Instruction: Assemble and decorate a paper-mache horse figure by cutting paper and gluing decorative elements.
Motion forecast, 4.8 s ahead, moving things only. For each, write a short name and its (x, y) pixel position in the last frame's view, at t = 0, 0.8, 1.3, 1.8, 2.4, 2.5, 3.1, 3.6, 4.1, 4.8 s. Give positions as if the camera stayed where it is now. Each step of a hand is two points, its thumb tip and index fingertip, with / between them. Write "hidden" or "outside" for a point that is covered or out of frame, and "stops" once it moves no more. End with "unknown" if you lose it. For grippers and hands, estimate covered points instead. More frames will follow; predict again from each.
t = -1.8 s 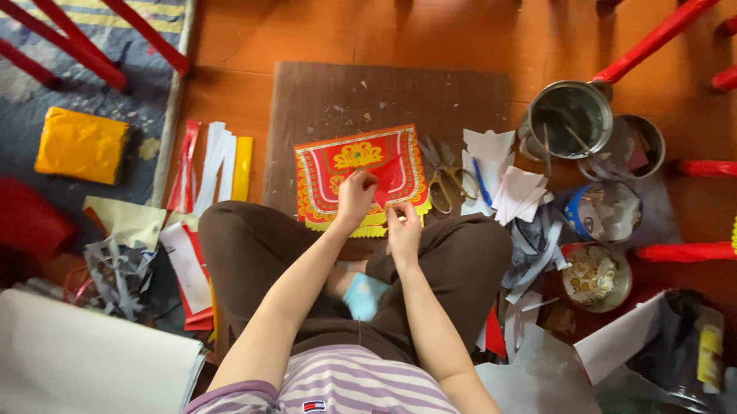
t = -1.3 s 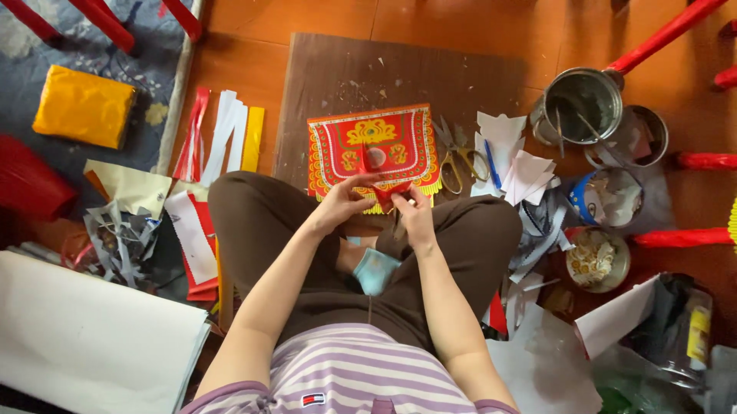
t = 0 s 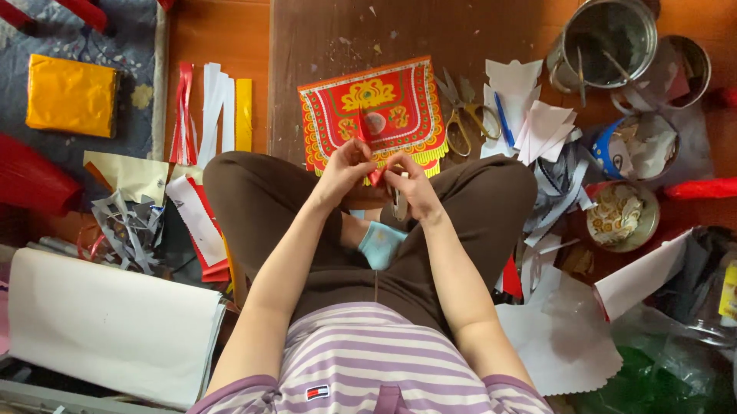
red paper horse ear: (375, 174) (390, 148) (381, 143) (392, 167) (366, 153) (363, 152) (361, 137) (361, 142) (351, 145) (357, 141)
small cream stapler: (400, 198) (402, 172) (401, 173) (392, 182) (371, 180) (378, 173) (481, 115) (470, 121) stops
bunch of gold foil pieces: (578, 260) (578, 260) (578, 260) (578, 260) (578, 260) (578, 260) (578, 260) (578, 260) (574, 257) (566, 152)
left hand: (378, 165)/(372, 156) (378, 169)/(379, 170) (364, 153)/(366, 158) (371, 165)/(373, 164) (367, 161)/(365, 159) (360, 149)/(362, 154) (360, 146)/(364, 144) (360, 149)/(367, 146) (352, 152)/(359, 151) (352, 150)/(361, 149)
right hand: (380, 173)/(384, 168) (384, 166)/(393, 149) (411, 152)/(395, 144) (367, 174)/(369, 167) (355, 191)/(367, 163) (368, 182)/(376, 157) (474, 120)/(487, 102) (566, 217)/(569, 218) (568, 270)/(572, 271) (563, 172)/(566, 167)

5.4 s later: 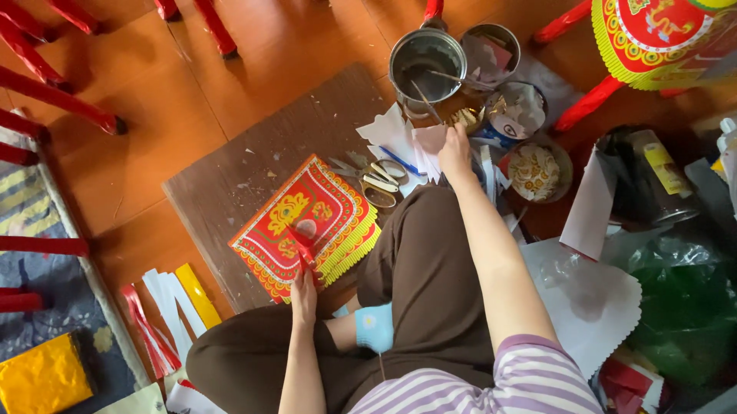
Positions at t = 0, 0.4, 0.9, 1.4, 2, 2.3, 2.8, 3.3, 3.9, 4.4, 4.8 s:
red paper horse ear: (305, 255) (308, 252) (309, 251) (309, 249) (316, 258) (318, 259) (319, 261) (341, 301) (352, 308) (330, 277) (332, 275)
bunch of gold foil pieces: (466, 120) (447, 125) (454, 132) stops
left hand: (303, 269)/(309, 265) (309, 263)/(314, 259) (311, 260)/(315, 257) (309, 261)/(313, 258) (318, 270)/(321, 268) (322, 272)/(320, 266) (316, 276)/(319, 270) (348, 303)/(353, 298) (351, 314)/(357, 313) (326, 283)/(333, 283) (329, 281)/(339, 282)
right hand: (449, 143)/(448, 135) (442, 147)/(442, 145) (421, 103)/(423, 109) (400, 114)/(387, 129) (377, 102)/(391, 92) (373, 105)/(390, 80) (398, 138)/(400, 111) (362, 310)/(342, 316) (366, 295)/(374, 290) (426, 135)/(424, 116) (429, 159)/(424, 142)

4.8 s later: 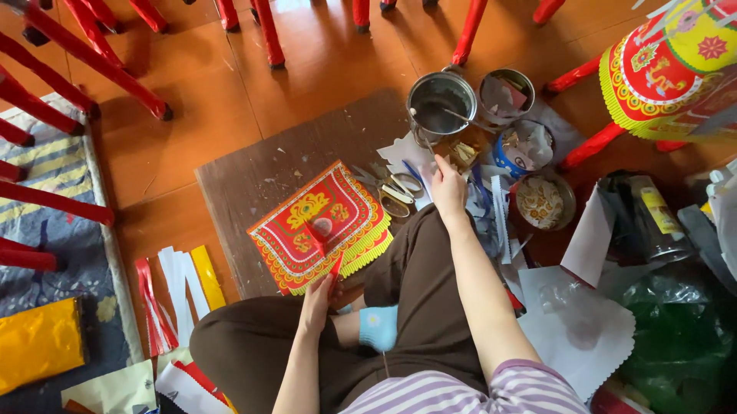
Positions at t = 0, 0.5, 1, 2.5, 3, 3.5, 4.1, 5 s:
red paper horse ear: (335, 268) (334, 269) (337, 269) (360, 304) (350, 285) (351, 281) (336, 280) (326, 280)
thin gold foil strip: hidden hidden hidden hidden hidden (513, 145) (366, 256) (346, 294)
left hand: (332, 273)/(340, 276) (330, 273)/(337, 276) (332, 274)/(340, 277) (360, 308)/(365, 313) (347, 290)/(350, 289) (353, 284)/(357, 283) (330, 276)/(354, 264) (315, 300)/(318, 285)
right hand: (439, 170)/(436, 155) (439, 174)/(434, 163) (422, 127)/(421, 119) (370, 302)/(374, 300) (448, 181)/(447, 182) (482, 155)/(485, 155) (376, 256)/(373, 254) (341, 299)/(341, 295)

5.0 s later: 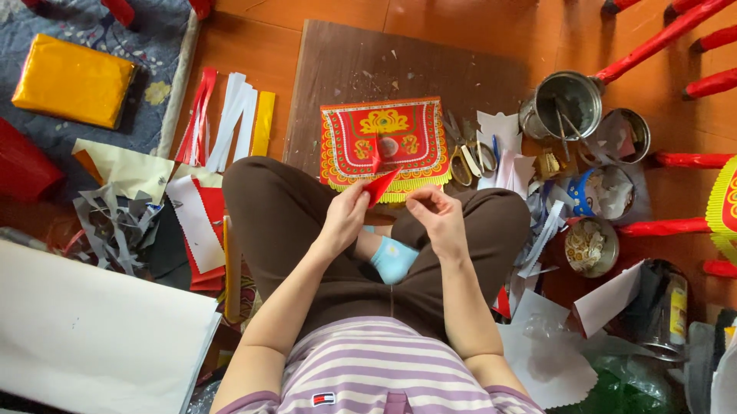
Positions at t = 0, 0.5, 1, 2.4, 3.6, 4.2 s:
red paper horse ear: (379, 185) (389, 195) (389, 196) (388, 200) (407, 162) (407, 162)
red paper horse ear: (375, 154) (375, 154) (375, 154) (375, 154) (372, 153) (401, 162)
thin gold foil strip: (398, 205) (393, 193) (401, 195) (392, 197) (410, 154) (410, 154)
left hand: (366, 194)/(374, 184) (385, 206)/(389, 192) (390, 199)/(391, 197) (379, 203)/(383, 205) (369, 160)/(365, 158) (390, 167)/(394, 166)
right hand: (403, 202)/(405, 200) (400, 190)/(401, 188) (398, 191)/(405, 187) (427, 177)/(451, 156) (514, 98)/(531, 93) (478, 124)/(483, 112)

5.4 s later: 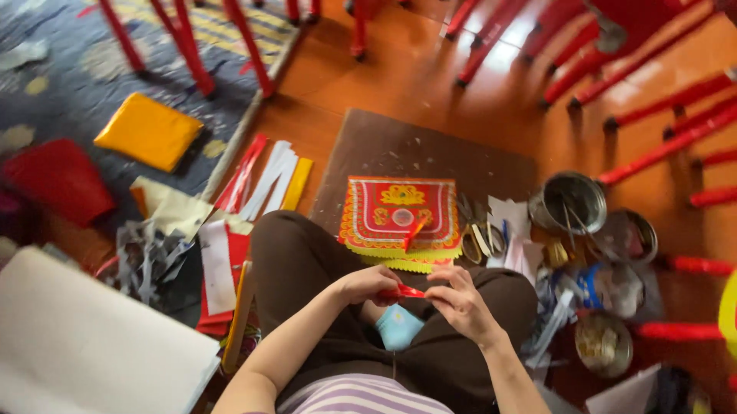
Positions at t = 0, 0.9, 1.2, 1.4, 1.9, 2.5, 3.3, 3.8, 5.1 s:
red paper horse ear: (403, 292) (391, 259) (401, 258) (402, 258) (403, 263) (427, 262) (397, 267) (410, 273) (405, 277)
thin gold foil strip: hidden hidden hidden hidden (572, 262) (449, 254) (409, 282) (411, 273) (402, 281)
left hand: (398, 293)/(398, 301) (380, 266)/(382, 266) (388, 265)/(389, 270) (389, 267)/(391, 271) (390, 269)/(394, 274) (422, 262)/(427, 262) (390, 276)/(393, 265) (402, 287)/(405, 273) (393, 282)/(395, 280)
right hand: (428, 298)/(426, 296) (550, 271)/(551, 274) (570, 269)/(561, 263) (558, 266)/(550, 265) (576, 280)/(580, 268) (439, 289)/(448, 260) (409, 275)/(415, 274) (410, 270)/(409, 272) (414, 267)/(413, 270)

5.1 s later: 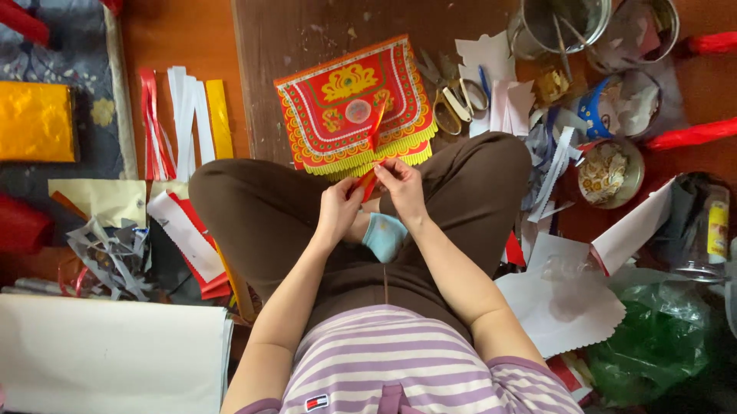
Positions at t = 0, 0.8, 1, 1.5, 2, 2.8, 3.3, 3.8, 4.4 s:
red paper horse ear: (375, 129) (375, 129) (380, 123) (374, 125) (341, 118) (247, 116) (237, 120) (288, 88) (291, 55)
red paper horse ear: (367, 183) (370, 141) (355, 119) (364, 123) (337, 116) (226, 113) (212, 125) (258, 96) (271, 67)
thin gold foil strip: (370, 185) (372, 141) (369, 134) (364, 120) hidden hidden hidden hidden hidden
decorated red paper-mache horse: (714, 129) (714, 129) (714, 129) outside outside outside outside outside outside
left hand: (361, 189)/(364, 184) (359, 177)/(382, 154) (360, 149)/(371, 129) (381, 154)/(376, 140) (359, 140)/(355, 134) (258, 126)/(254, 125) (242, 125)/(237, 124) (316, 121)/(287, 98) (313, 89)/(293, 66)
right hand: (375, 166)/(376, 169) (415, 141)/(419, 125) (547, 115)/(550, 106) (728, 117)/outside outside outside (321, 86)/(339, 62) (353, 97)/(362, 67) (376, 63)/(396, 38)

